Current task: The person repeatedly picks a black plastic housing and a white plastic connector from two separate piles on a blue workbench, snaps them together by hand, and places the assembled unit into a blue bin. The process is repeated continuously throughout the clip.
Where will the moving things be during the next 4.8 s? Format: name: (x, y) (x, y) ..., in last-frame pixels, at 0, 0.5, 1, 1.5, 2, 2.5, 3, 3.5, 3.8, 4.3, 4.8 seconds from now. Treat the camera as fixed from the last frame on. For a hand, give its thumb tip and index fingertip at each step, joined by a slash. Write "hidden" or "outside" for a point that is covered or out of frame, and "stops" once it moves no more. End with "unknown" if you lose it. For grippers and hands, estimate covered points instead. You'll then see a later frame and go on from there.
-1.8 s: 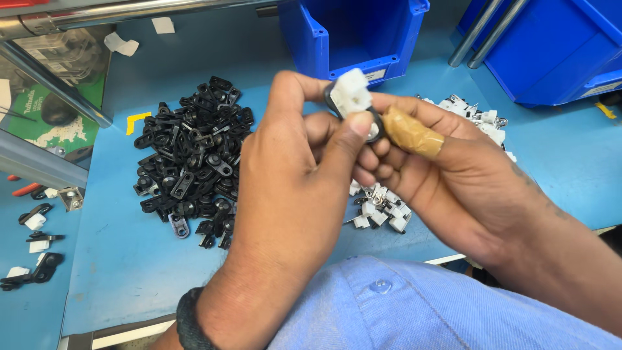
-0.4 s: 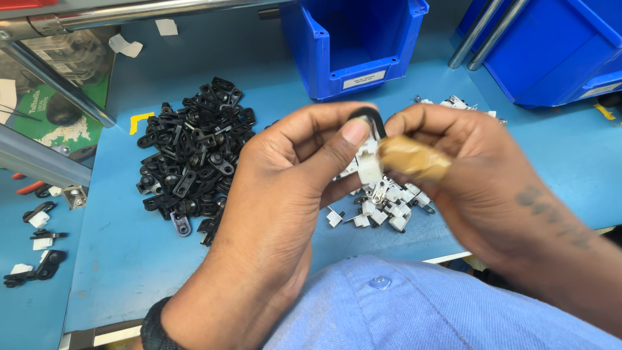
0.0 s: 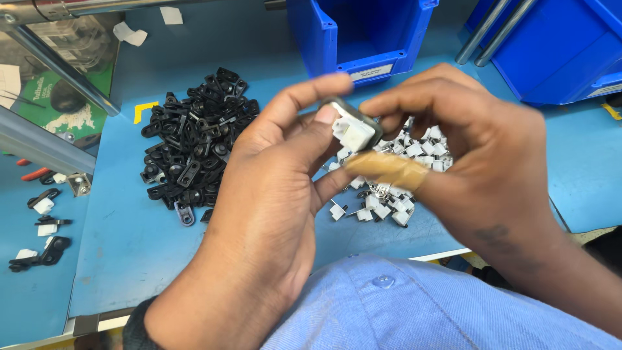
black housing with white connector: (352, 126) (196, 234) (63, 238) stops
white plastic connector: hidden (334, 211) (340, 213) (307, 176) (330, 165) (366, 149) (406, 116) (441, 117) (521, 61) (592, 65) (600, 53)
black plastic housing: hidden hidden hidden (244, 200) (313, 162) (344, 159) (376, 133) (413, 126) (493, 92) (570, 69) (588, 69)
left hand: (330, 118)/(347, 102) (188, 242)/(190, 243) (186, 226)/(192, 203) (256, 200)/(253, 179) (320, 178)/(313, 156) (354, 162)/(351, 143) (384, 148)/(383, 106) (416, 145)/(420, 101) (526, 110)/(496, 52) outside outside
right hand: (374, 159)/(375, 119) (344, 226)/(336, 211) (350, 215)/(334, 212) (309, 189)/(308, 178) (337, 181)/(334, 158) (374, 167)/(369, 141) (418, 140)/(411, 117) (447, 137)/(438, 114) (539, 72)/(529, 52) (621, 78)/(593, 70) outside

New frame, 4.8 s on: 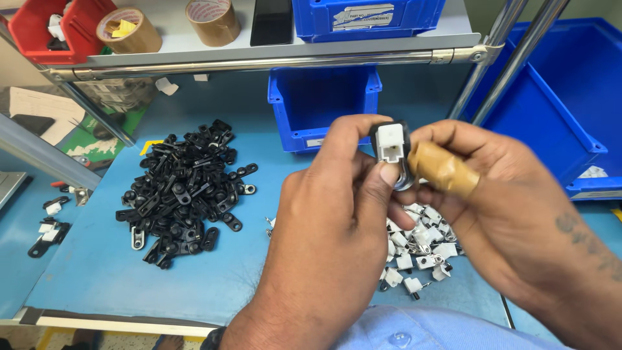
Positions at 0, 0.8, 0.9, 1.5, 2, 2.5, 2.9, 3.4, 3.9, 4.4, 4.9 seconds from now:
white plastic connector: (391, 142) (381, 147) (383, 168) (346, 212) (278, 174) (154, 238) (137, 239) (116, 240) stops
black plastic housing: (392, 154) (363, 157) (376, 170) (360, 194) (279, 163) (138, 247) (125, 242) (111, 236) stops
white plastic connector: hidden hidden hidden hidden hidden hidden (279, 233) (258, 246) (275, 244) (267, 230) (291, 203)
black plastic housing: hidden hidden hidden hidden hidden hidden hidden (217, 232) (224, 237) (259, 235) (275, 207)
left hand: (392, 170)/(395, 139) (406, 173)/(370, 155) (405, 184)/(369, 169) (327, 179)/(347, 178) (237, 149)/(255, 140) (137, 242)/(141, 242) (99, 223)/(94, 215) (216, 242)/(220, 234) (238, 238)/(234, 231) (259, 235)/(266, 222) (278, 199)/(288, 187)
right hand: (431, 156)/(408, 158) (435, 190)/(390, 159) (441, 181)/(399, 151) (379, 187)/(366, 185) (279, 173)/(275, 157) (255, 255)/(264, 243) (274, 236)/(285, 229) (260, 251)/(266, 245) (270, 255)/(271, 243) (268, 237)/(266, 223) (283, 218)/(284, 198)

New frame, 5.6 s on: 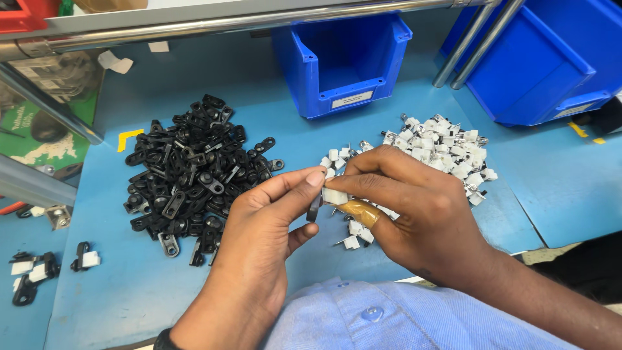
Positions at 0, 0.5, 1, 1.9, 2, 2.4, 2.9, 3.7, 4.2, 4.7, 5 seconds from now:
white plastic connector: (334, 194) (315, 168) (260, 168) (76, 135) (77, 133) (124, 159) (107, 152) (114, 248) (125, 227) (87, 181) (156, 210)
black plastic housing: (316, 197) (281, 177) (195, 179) (61, 126) (63, 125) (135, 168) (118, 172) (110, 199) (127, 197) (78, 162) (151, 219)
left hand: (317, 175)/(328, 177) (286, 189)/(299, 157) (189, 206)/(208, 146) (82, 179)/(56, 92) (84, 182)/(60, 99) (98, 199)/(111, 129) (109, 186)/(118, 160) (63, 209)/(67, 201) (70, 189)/(114, 177) (38, 146)/(78, 128) (145, 208)/(168, 206)
right hand: (351, 211)/(334, 180) (322, 194)/(319, 168) (270, 184)/(265, 169) (58, 165)/(75, 116) (74, 161)/(100, 121) (155, 155)/(169, 162) (144, 171)/(143, 162) (132, 188)/(162, 132) (156, 176)/(169, 177) (117, 199)/(117, 160) (142, 238)/(126, 196)

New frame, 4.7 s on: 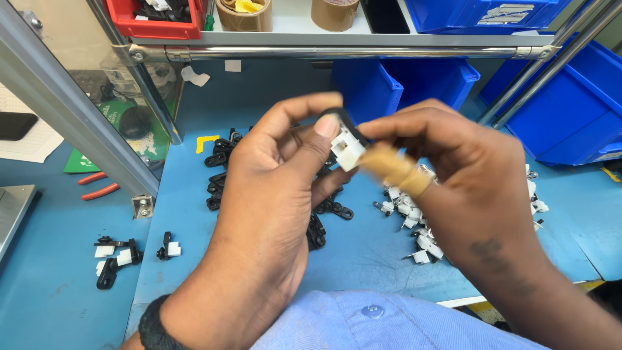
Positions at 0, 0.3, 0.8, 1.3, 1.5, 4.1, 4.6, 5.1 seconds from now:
white plastic connector: (347, 150) (336, 188) (178, 250) hidden hidden hidden hidden hidden
black plastic housing: (345, 134) (331, 196) (171, 257) hidden hidden hidden hidden hidden
pile of black plastic housings: (225, 170) (225, 170) (225, 170) (225, 170) (225, 170) (225, 170) (225, 170) (276, 184)
left hand: (334, 117)/(347, 108) (309, 189)/(322, 190) (164, 251)/(161, 244) (58, 239)/(39, 236) (135, 245)/(125, 231) unknown
right hand: (372, 165)/(370, 136) (346, 207)/(340, 170) (354, 239)/(350, 222) (368, 239)/(368, 224) (362, 243)/(362, 231) (376, 276)/(386, 277) (376, 281)/(384, 277) (372, 272)/(383, 273)

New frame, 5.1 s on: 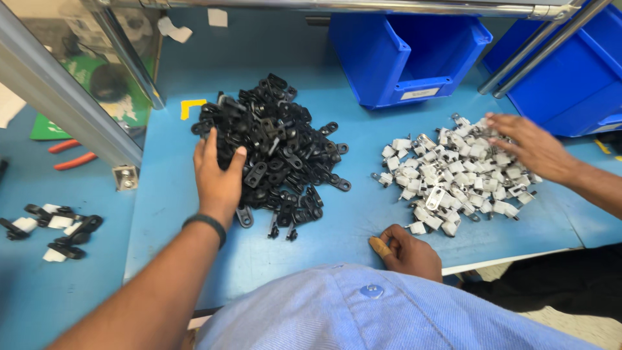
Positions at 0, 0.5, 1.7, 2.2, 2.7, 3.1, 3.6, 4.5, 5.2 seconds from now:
white plastic connector: hidden hidden (436, 195) (446, 154) (447, 161) (465, 159) (436, 161) (323, 36) (338, 105)
black plastic housing: hidden hidden (375, 176) (423, 165) (442, 164) (446, 176) (428, 177) (299, 93) (336, 119)
pile of black plastic housings: (272, 156) (276, 146) (275, 140) stops
left hand: (241, 153)/(213, 130) (253, 146)/(214, 114) (379, 186)/(372, 175) (420, 163)/(410, 167) (455, 178)/(442, 162) (460, 167)/(442, 159) (442, 164)/(424, 150) (332, 105)/(299, 25) (346, 144)/(338, 66)
right hand: (374, 245)/(385, 246) (410, 231)/(414, 224) (447, 203)/(433, 192) (459, 157)/(453, 149) (449, 178)/(435, 157) (463, 172)/(464, 145) (445, 176)/(433, 156) (363, 51)/(334, 45) (367, 103)/(351, 114)

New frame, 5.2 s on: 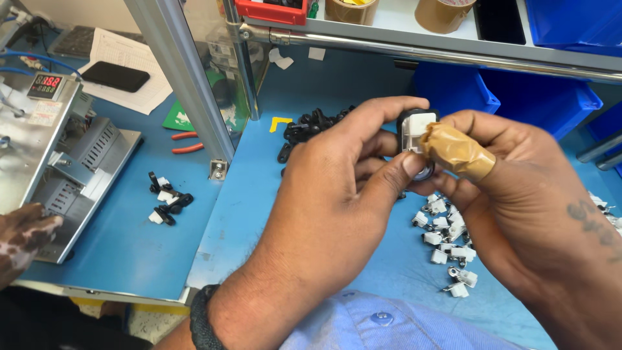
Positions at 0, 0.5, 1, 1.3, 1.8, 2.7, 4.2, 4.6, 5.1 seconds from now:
white plastic connector: (419, 131) (528, 165) outside outside outside (332, 237) (266, 217) stops
black plastic housing: (415, 141) (526, 175) outside outside outside (328, 246) (270, 211) stops
white plastic connector: hidden hidden hidden hidden hidden hidden (523, 209) (548, 207) outside
black plastic housing: hidden hidden hidden hidden hidden hidden (497, 207) (527, 217) (621, 183)
left hand: (420, 158)/(426, 102) (489, 175)/(482, 139) outside outside outside (309, 235)/(315, 239) (511, 222)/(491, 196) (550, 210)/(526, 194) outside/(579, 127)
right hand: (444, 135)/(428, 142) (504, 170)/(476, 161) outside/(590, 164) outside outside (386, 263)/(383, 249) (532, 224)/(530, 197) (561, 224)/(560, 194) outside

